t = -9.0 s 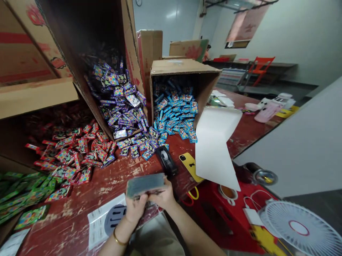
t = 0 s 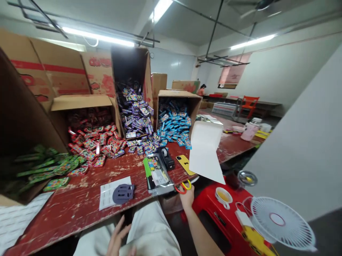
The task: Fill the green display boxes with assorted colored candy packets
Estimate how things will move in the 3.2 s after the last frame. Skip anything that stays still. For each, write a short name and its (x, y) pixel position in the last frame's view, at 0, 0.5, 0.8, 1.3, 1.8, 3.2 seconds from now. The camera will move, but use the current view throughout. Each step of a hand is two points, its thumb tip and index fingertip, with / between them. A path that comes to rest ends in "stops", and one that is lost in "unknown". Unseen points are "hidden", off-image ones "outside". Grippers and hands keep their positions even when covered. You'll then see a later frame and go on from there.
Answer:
small teal and white tube: hidden (197, 201) (170, 228) (158, 214) (156, 211) (173, 231)
right hand: (182, 186)/(183, 186) (202, 197)/(205, 200) unknown

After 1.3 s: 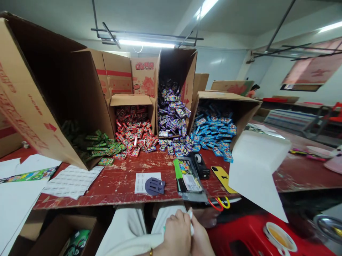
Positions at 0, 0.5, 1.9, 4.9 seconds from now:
small teal and white tube: (190, 219) (187, 215) (205, 244) hidden
left hand: (181, 222)/(182, 217) (178, 219)/(181, 212) (205, 219)/(198, 216) (176, 178)/(178, 176)

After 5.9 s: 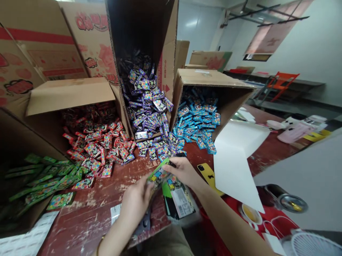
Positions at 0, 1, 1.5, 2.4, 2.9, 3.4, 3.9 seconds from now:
stack of green printed packaging: (178, 198) (176, 188) (171, 183) (183, 198) (180, 180) (176, 178) (176, 178)
single green printed package: (159, 173) hidden hidden hidden hidden (186, 198) (168, 201)
right hand: (163, 168)/(163, 171) (183, 192)/(187, 190) (191, 190)/(191, 181) (175, 185)/(173, 189) (181, 183)/(176, 176) (177, 182)/(180, 181) (168, 197)/(168, 204)

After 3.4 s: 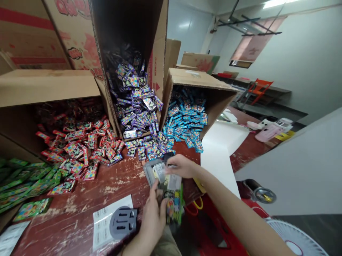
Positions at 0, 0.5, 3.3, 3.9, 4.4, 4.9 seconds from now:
single green printed package: (173, 196) (154, 201) (116, 205) (116, 215) (115, 225) (109, 225)
blue candy packet: hidden hidden (161, 164) (155, 176) (138, 173) (137, 176)
left hand: (166, 198)/(161, 182) (151, 205)/(153, 188) (109, 188)/(115, 189) (113, 194)/(120, 196) (121, 192)/(128, 198) (120, 190)/(126, 197)
right hand: (165, 180)/(168, 179) (153, 197)/(153, 204) (168, 158)/(167, 154) (159, 165)/(160, 168) (138, 169)/(142, 160) (135, 174)/(136, 170)

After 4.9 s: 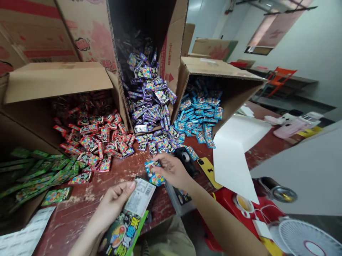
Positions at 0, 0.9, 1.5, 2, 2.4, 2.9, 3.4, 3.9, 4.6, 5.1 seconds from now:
single green printed package: (130, 219) (129, 206) (129, 210) (121, 223) (120, 219) (97, 221) (99, 230) (100, 236) (75, 252) (98, 242)
purple candy packet: hidden (173, 142) (155, 152) (137, 173) hidden hidden hidden hidden hidden hidden
red candy packet: hidden hidden hidden hidden hidden (117, 157) (113, 166) (110, 181) hidden hidden
green candy packet: hidden hidden hidden hidden hidden hidden hidden hidden (51, 175) (108, 166)
left hand: (137, 186)/(143, 192) (128, 182)/(132, 183) (125, 183)/(130, 180) (123, 188)/(130, 183) (115, 186)/(124, 185) (89, 191)/(97, 187) (95, 196)/(106, 192) (103, 197)/(112, 192) (56, 223)/(73, 214) (85, 209)/(96, 202)
right hand: (153, 170)/(152, 166) (167, 143)/(169, 142) (156, 152)/(161, 141) (143, 177)/(137, 163) (125, 161)/(130, 166) (116, 157)/(118, 154) (106, 162)/(112, 156) (101, 181)/(109, 182) (59, 179)/(55, 174) (107, 167)/(108, 167)

